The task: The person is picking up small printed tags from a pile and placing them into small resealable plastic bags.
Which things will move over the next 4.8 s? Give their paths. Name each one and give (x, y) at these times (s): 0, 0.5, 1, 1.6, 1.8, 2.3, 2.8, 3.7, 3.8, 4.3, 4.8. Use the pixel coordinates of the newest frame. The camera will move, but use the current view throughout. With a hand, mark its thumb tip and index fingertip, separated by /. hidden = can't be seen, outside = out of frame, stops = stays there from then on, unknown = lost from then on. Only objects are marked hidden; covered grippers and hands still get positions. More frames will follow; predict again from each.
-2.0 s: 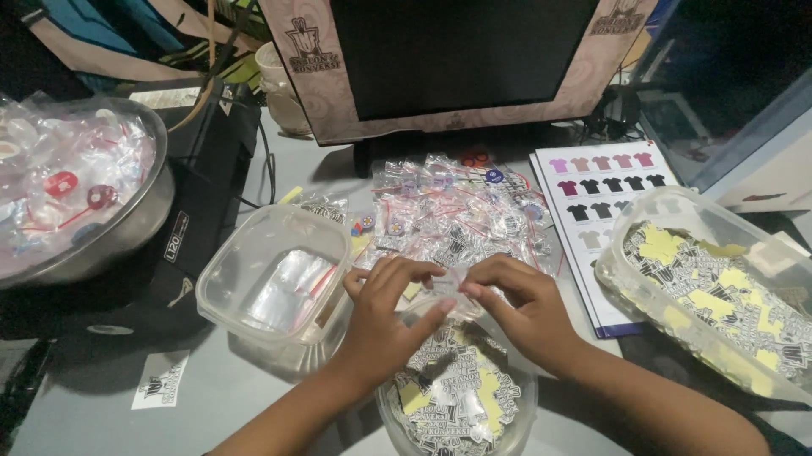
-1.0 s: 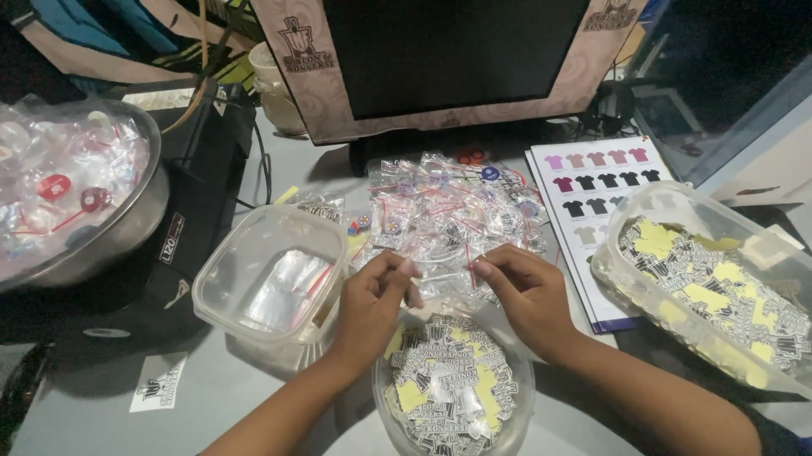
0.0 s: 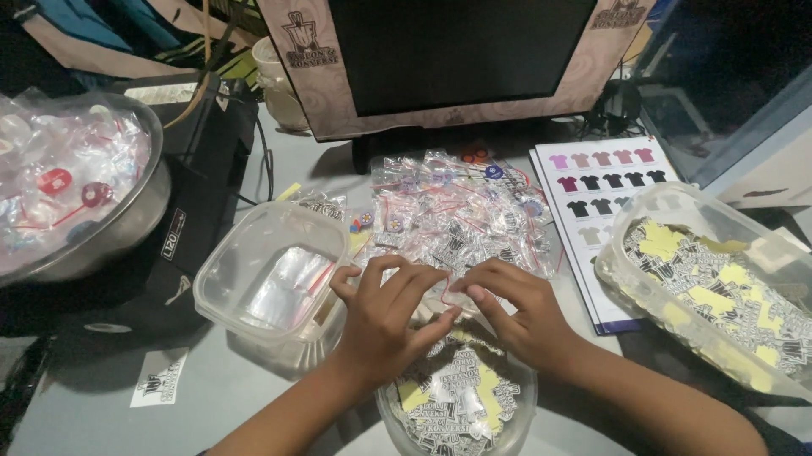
small clear zip bag with red seal: (438, 296) (425, 279) (419, 277) (415, 293) (419, 301) (429, 307) (437, 316) stops
black-and-white printed tag: hidden hidden (446, 335) (459, 265) (459, 272) (464, 281) (460, 298) (453, 306) (459, 297) (473, 278) (458, 298)
left hand: (457, 306)/(444, 280) (441, 296)/(414, 252) (438, 298)/(423, 256) (437, 318)/(420, 268) (445, 325)/(428, 283) (448, 325)/(437, 287) (461, 336)/(444, 300) (445, 322)/(442, 283) (441, 315)/(441, 301) stops
right hand: (471, 291)/(454, 289) (461, 300)/(457, 303) (443, 355)/(448, 341) (473, 275)/(468, 265) (469, 281)/(464, 269) (463, 296)/(472, 286) (453, 310)/(438, 283) (454, 305)/(453, 309) (458, 302)/(451, 295) (473, 285)/(488, 287) (459, 306)/(476, 310)

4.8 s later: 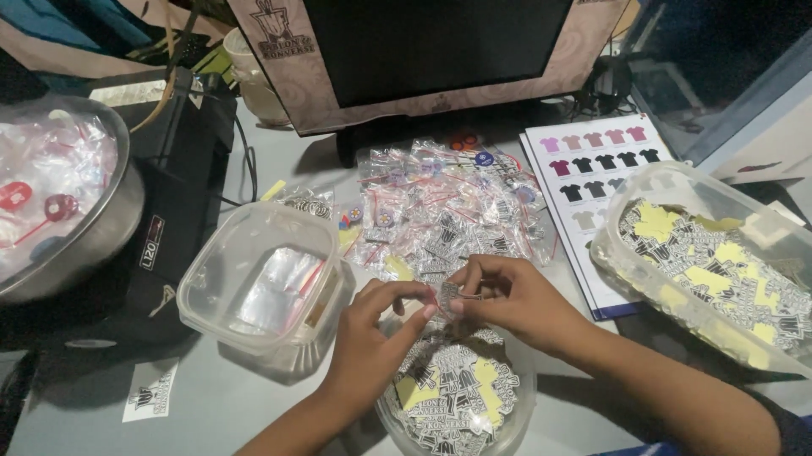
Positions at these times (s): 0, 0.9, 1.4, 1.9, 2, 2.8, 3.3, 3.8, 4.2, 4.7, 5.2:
small clear zip bag with red seal: (428, 310) (431, 318) (436, 320) (438, 320) (438, 320) (436, 322) (440, 326) (434, 325) (433, 311) (431, 308) (430, 305)
black-and-white printed tag: (450, 295) (456, 300) (464, 304) (456, 314) (455, 315) (447, 319) (447, 325) (439, 317) (433, 311) stops
left hand: (431, 311)/(431, 297) (436, 316)/(439, 303) (441, 322)/(440, 304) (441, 323)/(441, 305) (442, 323)/(442, 307) (439, 319)/(443, 309) (444, 325)/(447, 314) (444, 325)/(445, 313) (434, 316)/(433, 299) (435, 322)/(419, 284) (425, 306)/(427, 298)
right hand: (451, 304)/(469, 307) (446, 310)/(441, 303) (446, 319)/(450, 305) (446, 323)/(461, 319) (446, 324)/(463, 319) (443, 320)/(447, 318) (444, 328)/(450, 321) (441, 329)/(450, 325) (444, 322)/(465, 319) (452, 313)/(452, 311) (450, 310)/(451, 307)

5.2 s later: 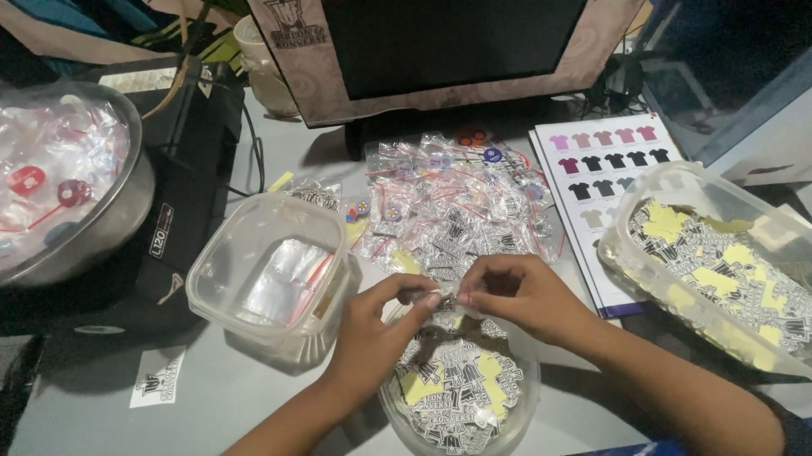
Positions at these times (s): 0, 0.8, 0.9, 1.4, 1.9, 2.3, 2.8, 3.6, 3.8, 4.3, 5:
small clear zip bag with red seal: (440, 298) (437, 314) (440, 314) (446, 310) (446, 317) (440, 314) (435, 295) (424, 285) (425, 285) (427, 290) (439, 297)
black-and-white printed tag: (441, 300) (436, 315) (437, 317) hidden hidden hidden hidden hidden hidden hidden hidden
black-and-white printed tag: hidden hidden hidden hidden hidden hidden hidden (455, 314) (475, 282) (458, 282) (455, 297)
left hand: (435, 299)/(437, 291) (469, 337)/(446, 282) (466, 336)/(439, 287) (444, 320)/(436, 322) (439, 327)/(428, 331) (462, 319)/(444, 292) (446, 317)/(428, 272) (439, 308)/(426, 265) (439, 310)/(427, 266) (442, 309)/(433, 269) (444, 305)/(441, 273)
right hand: (459, 303)/(460, 301) (455, 310)/(454, 299) (456, 310)/(459, 304) (460, 321)/(462, 318) (463, 320)/(474, 324) (455, 307)/(458, 310) (468, 283)/(463, 281) (463, 290)/(459, 297) (486, 260)/(473, 266) (464, 291)/(468, 279) (457, 303)/(465, 305)

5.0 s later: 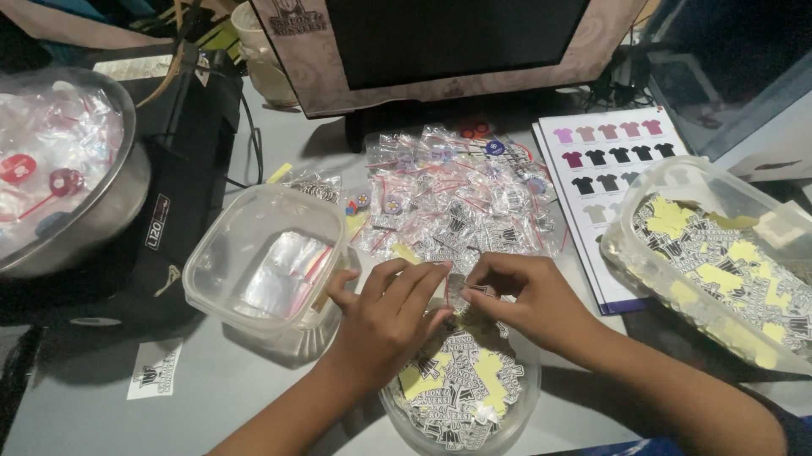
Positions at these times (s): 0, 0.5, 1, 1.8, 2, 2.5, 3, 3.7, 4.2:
small clear zip bag with red seal: (441, 291) (451, 302) (455, 308) (455, 311) (455, 308) (466, 317) (465, 317) (446, 296) (451, 294)
black-and-white printed tag: (458, 291) (459, 297) (473, 305) (464, 308) (460, 303) (471, 313) (467, 315) (446, 296) (451, 294)
left hand: (447, 299)/(444, 267) (456, 314)/(449, 276) (465, 323)/(460, 276) (473, 332)/(464, 279) (469, 330)/(454, 276) (481, 338)/(467, 290) (477, 334)/(467, 284) (435, 300)/(426, 266) (439, 304)/(432, 270)
right hand: (460, 298)/(468, 299) (455, 291)/(448, 269) (457, 301)/(456, 288) (451, 309)/(460, 304) (453, 301)/(444, 297) (461, 316)/(483, 315) (460, 312)/(468, 315) (462, 296)/(466, 295) (463, 297)/(474, 298)

